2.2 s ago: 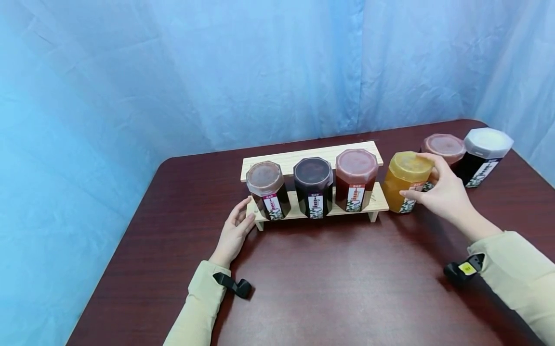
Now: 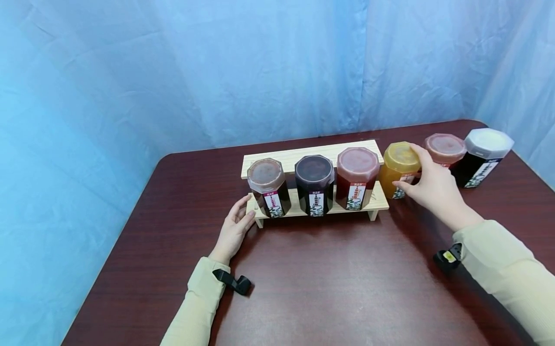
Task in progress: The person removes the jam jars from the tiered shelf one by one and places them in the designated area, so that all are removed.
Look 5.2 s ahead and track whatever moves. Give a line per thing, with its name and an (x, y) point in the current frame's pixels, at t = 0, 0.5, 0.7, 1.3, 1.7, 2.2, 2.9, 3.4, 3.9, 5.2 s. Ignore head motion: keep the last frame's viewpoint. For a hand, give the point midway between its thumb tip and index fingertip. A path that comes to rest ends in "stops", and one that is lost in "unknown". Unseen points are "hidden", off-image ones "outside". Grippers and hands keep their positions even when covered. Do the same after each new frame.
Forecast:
right hand: (406, 164) (404, 160) (403, 160) (403, 160) (403, 160) (407, 163) (402, 170) (389, 176) (378, 175) (359, 176)

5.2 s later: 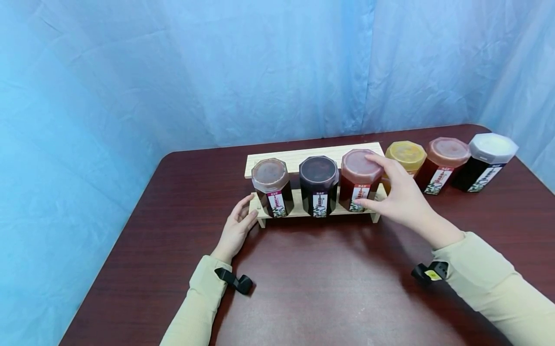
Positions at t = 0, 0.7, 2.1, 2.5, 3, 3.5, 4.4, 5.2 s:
red jam jar: (360, 181) (359, 181) (360, 181) (362, 185) (369, 190) (380, 197) (443, 198) (483, 204)
right hand: (363, 178) (363, 179) (363, 179) (366, 181) (372, 188) (384, 197) (451, 195) (491, 195)

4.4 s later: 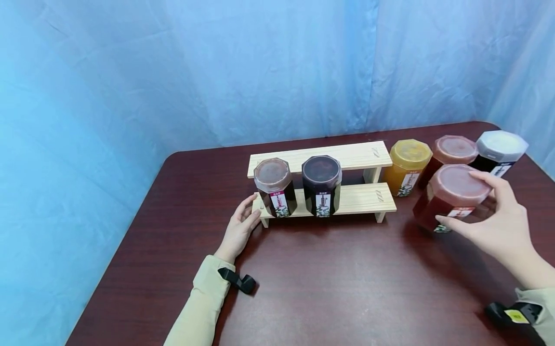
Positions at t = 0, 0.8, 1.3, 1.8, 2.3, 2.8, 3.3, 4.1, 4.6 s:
red jam jar: (450, 198) (492, 204) (506, 207) (510, 205) (513, 202) (514, 195) (519, 192) stops
right hand: (457, 195) (500, 194) (512, 197) (515, 193) (518, 190) (520, 185) (520, 180) stops

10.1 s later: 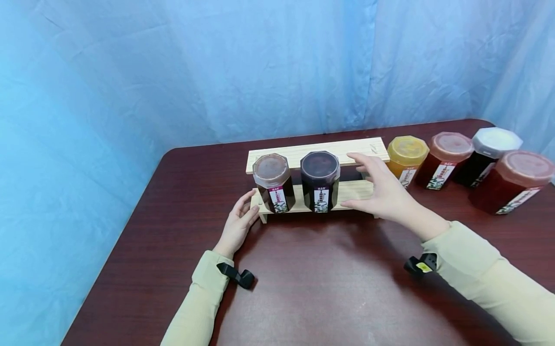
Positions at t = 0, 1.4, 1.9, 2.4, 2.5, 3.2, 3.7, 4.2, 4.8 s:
dark purple jam jar: (320, 182) (320, 182) (320, 182) (320, 182) (320, 182) (320, 181) (325, 184) (346, 187) (371, 190)
right hand: (348, 178) (332, 182) (327, 182) (326, 181) (325, 181) (325, 179) (332, 182) (352, 185) (378, 187)

